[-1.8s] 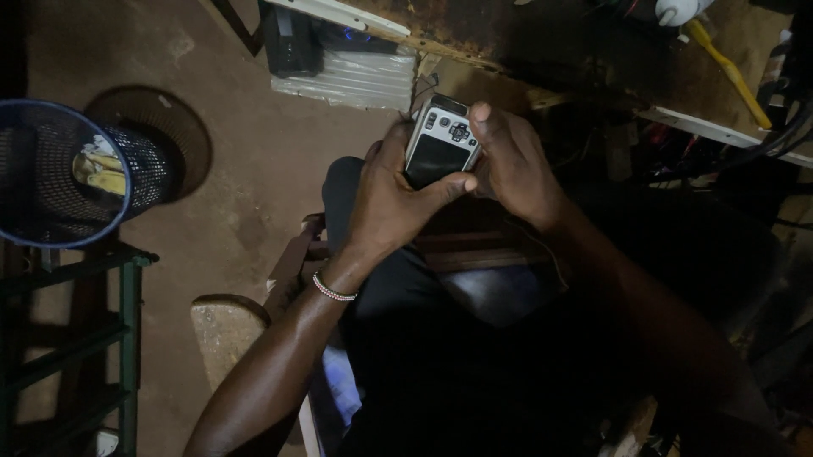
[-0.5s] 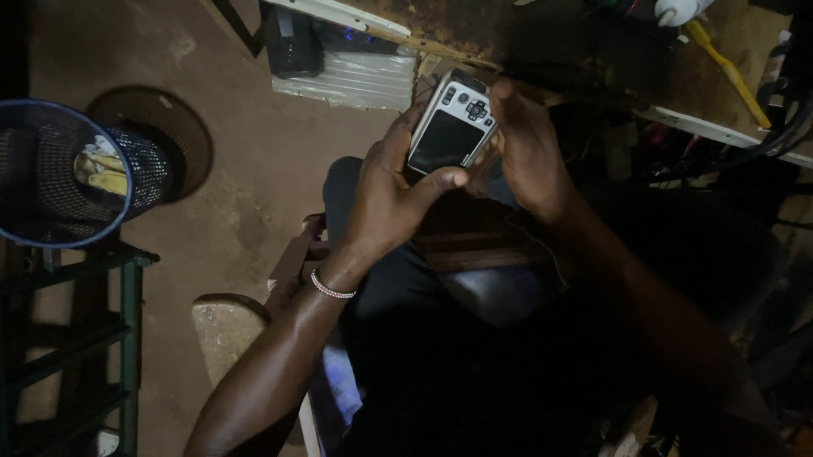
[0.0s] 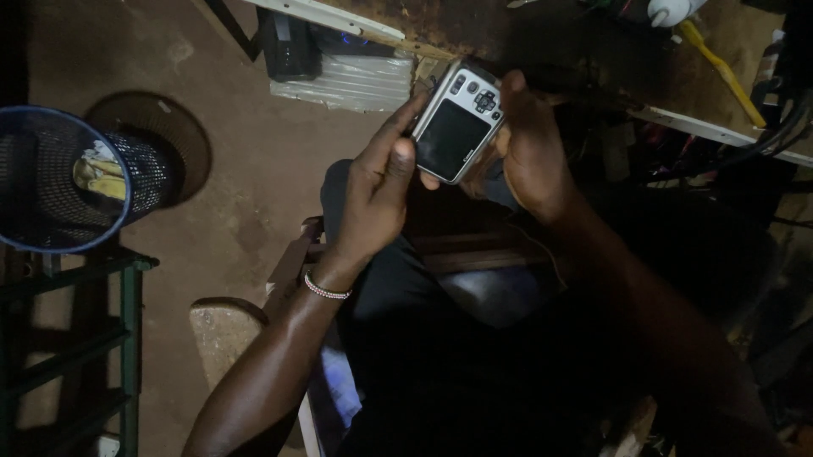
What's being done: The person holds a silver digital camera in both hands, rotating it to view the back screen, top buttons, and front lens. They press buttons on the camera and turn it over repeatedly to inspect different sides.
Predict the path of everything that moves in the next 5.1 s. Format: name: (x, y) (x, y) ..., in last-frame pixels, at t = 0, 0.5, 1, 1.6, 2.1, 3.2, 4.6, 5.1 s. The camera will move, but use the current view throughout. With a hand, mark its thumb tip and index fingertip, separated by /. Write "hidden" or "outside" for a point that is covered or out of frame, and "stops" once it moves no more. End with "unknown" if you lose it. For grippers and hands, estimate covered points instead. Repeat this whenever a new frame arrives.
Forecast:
silver Canon digital camera: (459, 123) (448, 121) (444, 121) (439, 124) (451, 123) (430, 134) (402, 171) (403, 178)
left hand: (406, 147)/(418, 96) (391, 140)/(409, 98) (386, 134)/(407, 97) (369, 130)/(398, 93) (406, 138)/(414, 100) (385, 126)/(399, 99) (349, 120)/(400, 137) (356, 124)/(398, 149)
right hand: (515, 76)/(471, 120) (507, 89)/(460, 133) (503, 91)/(449, 116) (494, 99)/(454, 114) (499, 102)/(481, 56) (462, 118)/(472, 95) (431, 196)/(429, 152) (415, 198)/(411, 157)

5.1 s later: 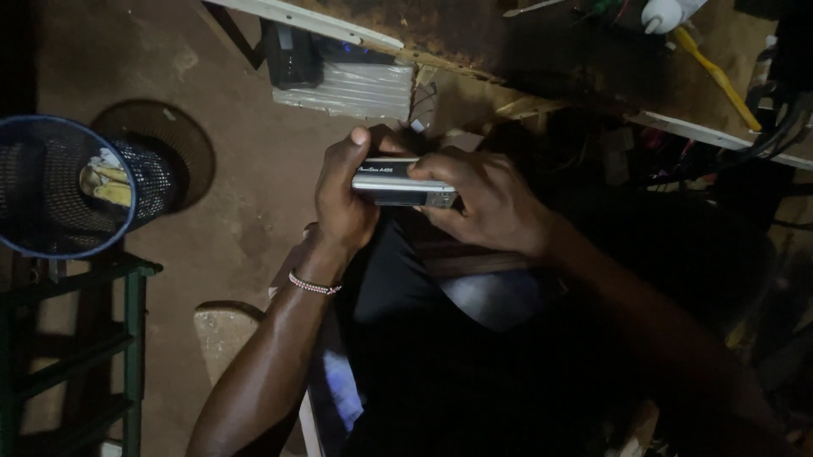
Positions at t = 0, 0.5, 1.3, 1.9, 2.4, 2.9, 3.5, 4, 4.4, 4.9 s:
left hand: (358, 130)/(399, 154) (343, 129)/(400, 151) (336, 132)/(400, 154) (336, 130)/(396, 154) (336, 130)/(397, 154) (337, 131)/(398, 155) (337, 128)/(394, 153) stops

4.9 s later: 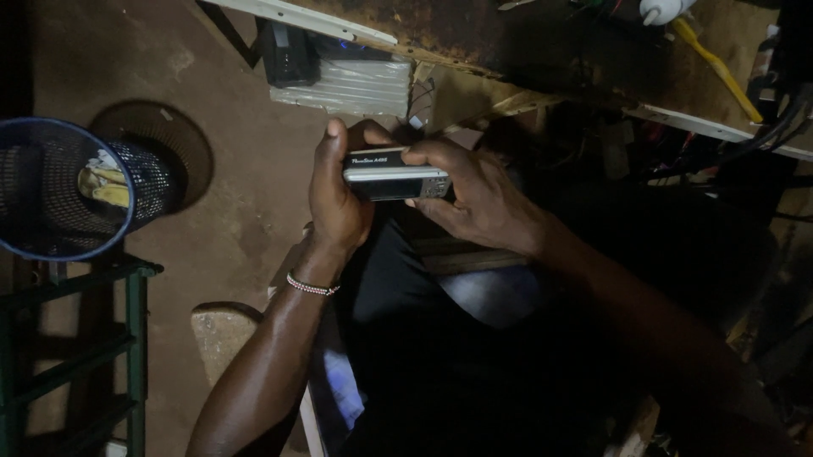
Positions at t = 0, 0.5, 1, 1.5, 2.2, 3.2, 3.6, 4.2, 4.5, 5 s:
left hand: (333, 123)/(388, 144) (345, 127)/(388, 149) (326, 119)/(388, 146) (333, 124)/(388, 150) (332, 119)/(386, 146) (328, 112)/(379, 152) (333, 112)/(372, 151) (342, 111)/(394, 131) stops
right hand: (415, 198)/(411, 148) (414, 202)/(412, 142) (415, 204)/(408, 159) (410, 204)/(411, 159) (412, 205)/(414, 159) (406, 207)/(405, 151) (410, 209)/(407, 142) (415, 204)/(413, 120) stops

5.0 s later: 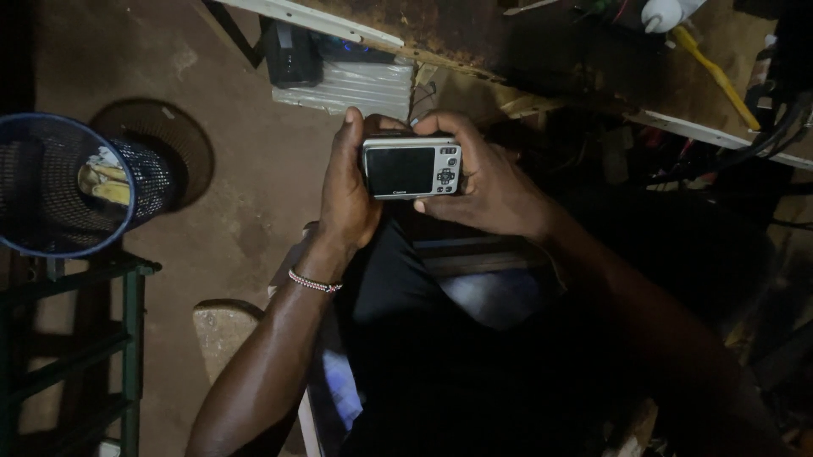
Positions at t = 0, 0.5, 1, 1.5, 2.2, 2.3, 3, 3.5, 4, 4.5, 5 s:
silver Canon digital camera: (412, 166) (414, 165) (420, 152) (400, 170) (386, 172) (383, 174) (381, 176) (379, 177) (378, 178) (380, 177) (384, 173)
left hand: (349, 111)/(400, 132) (346, 112)/(398, 126) (374, 129)/(389, 104) (341, 139)/(440, 114) (314, 136)/(451, 122) (312, 136)/(448, 123) (309, 137)/(448, 128) (308, 138)/(448, 128) (306, 138)/(438, 125) (308, 138)/(451, 126) (311, 138)/(446, 122)
right hand: (423, 202)/(421, 120) (423, 201)/(422, 120) (420, 195)/(434, 110) (413, 217)/(448, 140) (429, 196)/(447, 141) (432, 197)/(445, 150) (425, 205)/(442, 155) (423, 208)/(439, 157) (422, 209)/(426, 169) (422, 207)/(431, 188) (423, 199)/(427, 176)

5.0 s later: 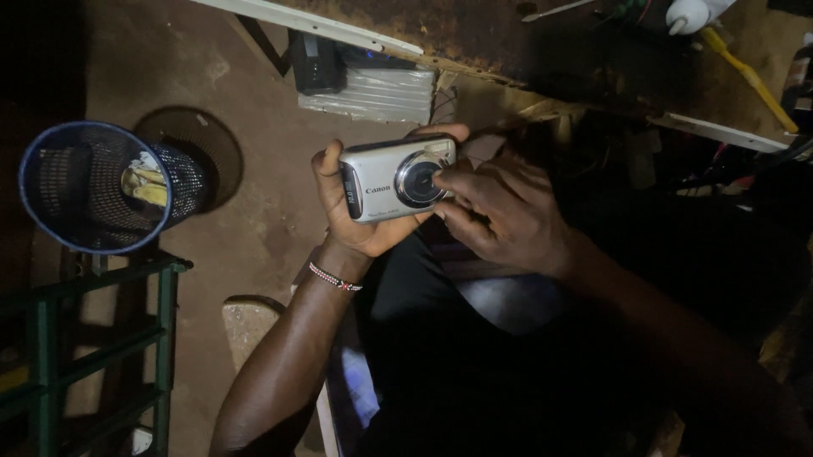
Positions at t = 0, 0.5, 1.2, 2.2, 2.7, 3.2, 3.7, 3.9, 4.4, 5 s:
silver Canon digital camera: (399, 178) (403, 178) (396, 191) (415, 179) (422, 179) (422, 180) (427, 174) (430, 176) (423, 169) (433, 158)
left hand: (330, 145)/(459, 129) (337, 151)/(461, 128) (324, 155)/(447, 135) (351, 145)/(446, 130) (358, 141)/(448, 129) (360, 146)/(448, 129) (382, 150)/(441, 120) (388, 162)/(447, 122) (386, 153)/(432, 115) (400, 137)/(407, 103)
right hand: (436, 203)/(440, 181) (432, 209)/(443, 163) (443, 219)/(462, 150) (463, 180)/(465, 134) (464, 176)/(464, 134) (460, 176)/(465, 134) (434, 185)/(434, 121) (439, 191)/(452, 119) (432, 185)/(454, 103) (438, 207)/(443, 118)

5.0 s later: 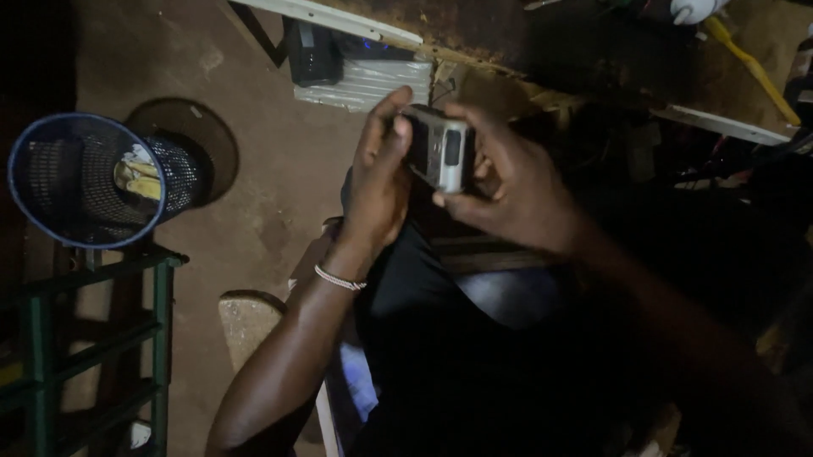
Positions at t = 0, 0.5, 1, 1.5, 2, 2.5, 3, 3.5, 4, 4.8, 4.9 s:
silver Canon digital camera: (436, 150) (441, 139) (458, 119) (461, 121) (465, 124) (542, 68) (643, 57) (671, 139) (561, 337) (600, 148) (620, 138)
left hand: (402, 128)/(410, 94) (429, 140)/(401, 90) (454, 158)/(398, 70) (452, 158)/(399, 81) (460, 164)/(398, 86) (465, 160)/(428, 90) (473, 174)/(462, 122) (477, 182)/(462, 174) (488, 182)/(471, 130) (480, 194)/(465, 183) (483, 193)/(466, 188)
right hand: (440, 200)/(446, 109) (448, 185)/(453, 91) (466, 165)/(482, 81) (476, 167)/(487, 73) (497, 164)/(491, 82) (555, 138)/(596, 22) (672, 169)/(745, 23) (644, 241)/outside (608, 415)/(631, 304) (782, 164)/(682, 109) (783, 140)/(706, 87)

